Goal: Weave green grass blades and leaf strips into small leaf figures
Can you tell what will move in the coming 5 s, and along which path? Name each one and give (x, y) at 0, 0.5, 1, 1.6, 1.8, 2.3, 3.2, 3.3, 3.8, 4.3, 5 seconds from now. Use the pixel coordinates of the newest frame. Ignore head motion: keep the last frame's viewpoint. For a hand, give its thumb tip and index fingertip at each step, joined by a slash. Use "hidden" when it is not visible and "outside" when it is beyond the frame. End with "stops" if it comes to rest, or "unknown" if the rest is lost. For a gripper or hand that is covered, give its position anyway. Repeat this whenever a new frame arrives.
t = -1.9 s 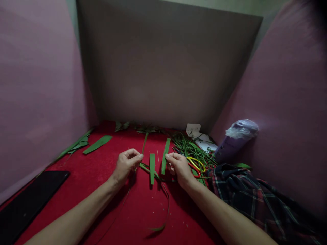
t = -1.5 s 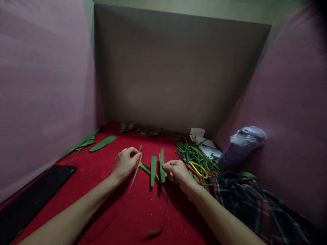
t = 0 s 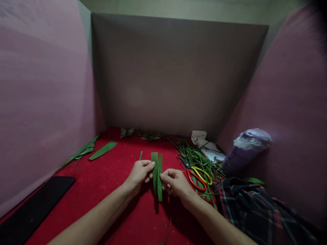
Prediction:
tapered green leaf strip: (155, 173) (156, 175) (158, 178) (161, 187) (163, 187) (164, 184) (164, 186) (165, 186) (164, 184) (165, 184) (169, 179)
tapered green leaf strip: (160, 177) (160, 178) (160, 180) hidden hidden hidden (165, 187) (165, 187) (164, 186) hidden hidden
left hand: (157, 162)/(154, 170) (158, 164)/(156, 174) (160, 166)/(157, 174) (164, 171)/(163, 178) (165, 172)/(163, 180) (167, 179)/(161, 185) (167, 178)/(164, 187) (168, 178)/(164, 186) (167, 176)/(164, 184) (167, 176)/(165, 184) (169, 186)/(163, 191)
right hand: (160, 174)/(163, 181) (160, 174)/(163, 181) (160, 176)/(163, 183) (166, 166)/(170, 173) (168, 165)/(172, 173) (169, 165)/(173, 173) (170, 164)/(175, 173) (170, 164)/(174, 173) (169, 164)/(172, 172) (169, 164)/(172, 169) (174, 161)/(176, 166)

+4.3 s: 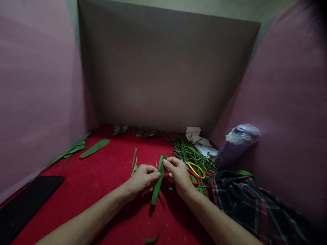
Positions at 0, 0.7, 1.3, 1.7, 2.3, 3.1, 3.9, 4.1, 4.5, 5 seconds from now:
tapered green leaf strip: (158, 180) (163, 175) (162, 180) (157, 193) (158, 195) (160, 198) (160, 199) (158, 197) (157, 194) (157, 190)
left hand: (162, 172)/(159, 180) (163, 182)/(157, 187) (163, 176)/(161, 180) (156, 163)/(155, 165) (157, 165)/(157, 167) (158, 167)/(155, 169) (157, 166)/(156, 169) (157, 166)/(156, 169) (156, 163)/(155, 167) (156, 163)/(155, 168)
right hand: (163, 160)/(167, 166) (168, 157)/(171, 162) (165, 159)/(167, 164) (156, 168)/(161, 173) (158, 166)/(161, 173) (158, 167)/(161, 173) (158, 167)/(161, 173) (158, 167)/(161, 173) (157, 168)/(160, 174) (161, 162)/(160, 173)

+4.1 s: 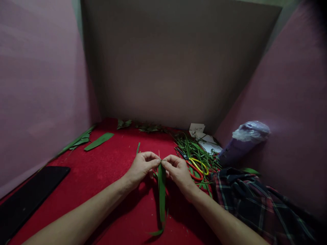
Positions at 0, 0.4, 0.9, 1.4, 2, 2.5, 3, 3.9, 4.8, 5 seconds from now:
tapered green leaf strip: (162, 191) (161, 187) (161, 183) (161, 179) (158, 173) (154, 166) (154, 166) (164, 189) (164, 191) (165, 193)
left hand: (161, 160)/(160, 163) (160, 157)/(158, 161) (160, 157)/(158, 162) (157, 154)/(156, 159) (154, 151)/(152, 156) (149, 147)/(148, 152) (149, 147)/(148, 151) (163, 161)/(161, 163) stops
right hand: (162, 161)/(165, 167) (161, 162)/(164, 168) (165, 156)/(163, 168) (158, 165)/(161, 172) (156, 167)/(159, 177) (156, 174)/(160, 177) (157, 176)/(160, 180) (163, 158)/(166, 163) stops

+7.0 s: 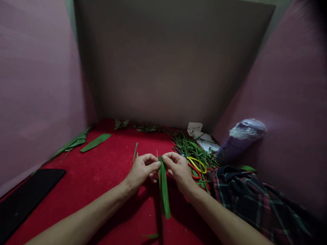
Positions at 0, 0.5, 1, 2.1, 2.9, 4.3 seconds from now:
tapered green leaf strip: (165, 187) (164, 187) (163, 185) (157, 170) (159, 171) (161, 176)
left hand: (163, 162)/(158, 166) (164, 165)/(158, 168) (164, 168)/(160, 174) (157, 157)/(152, 164) (156, 157)/(153, 164) (156, 156)/(153, 157)
right hand: (163, 156)/(163, 160) (163, 157)/(163, 161) (165, 156)/(164, 161) (157, 163)/(159, 169) (157, 162)/(161, 168) (158, 162)/(162, 168)

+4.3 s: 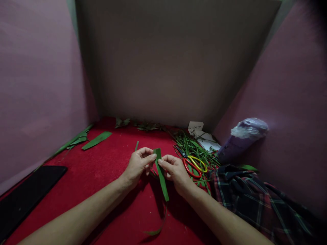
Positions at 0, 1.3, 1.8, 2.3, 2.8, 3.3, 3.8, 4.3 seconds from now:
tapered green leaf strip: (161, 174) (164, 175) (163, 175) (161, 177) (162, 178) (164, 178) (166, 174) (169, 167)
left hand: (157, 154)/(153, 155) (157, 159)/(155, 158) (158, 157)/(155, 157) (157, 155)/(153, 160) (157, 154)/(156, 157) (158, 159)/(156, 158) (161, 164)/(161, 162) (162, 166)/(160, 167)
right hand: (159, 160)/(162, 166) (161, 159)/(164, 165) (160, 160)/(164, 166) (158, 161)/(161, 167) (160, 159)/(163, 165) (162, 158)/(165, 164) (165, 155)/(167, 161) (169, 151)/(171, 157)

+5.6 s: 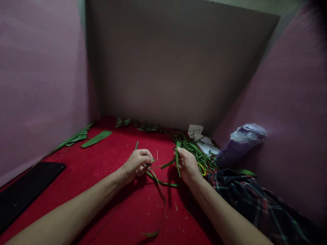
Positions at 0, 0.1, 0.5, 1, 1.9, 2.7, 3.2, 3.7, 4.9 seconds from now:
tapered green leaf strip: (177, 159) (179, 159) (182, 157) (162, 175) (159, 179) (159, 173) (155, 173) (153, 171) (157, 172)
thin green leaf sliver: (152, 161) (152, 161) (138, 157) (131, 159) stops
left hand: (153, 161)/(151, 161) (152, 161)/(150, 160) (146, 152)/(144, 154) (160, 158)/(158, 163) (164, 171)/(159, 175) (162, 167)/(158, 173) (156, 165)/(154, 169) (153, 160)/(155, 162) (160, 166)/(156, 170)
right hand: (177, 148)/(179, 153) (179, 147)/(181, 153) (185, 145)/(187, 150) (163, 157)/(164, 162) (162, 159)/(163, 163) (164, 157)/(166, 160) (159, 165)/(159, 167) (158, 169)/(152, 170) (164, 164)/(159, 163)

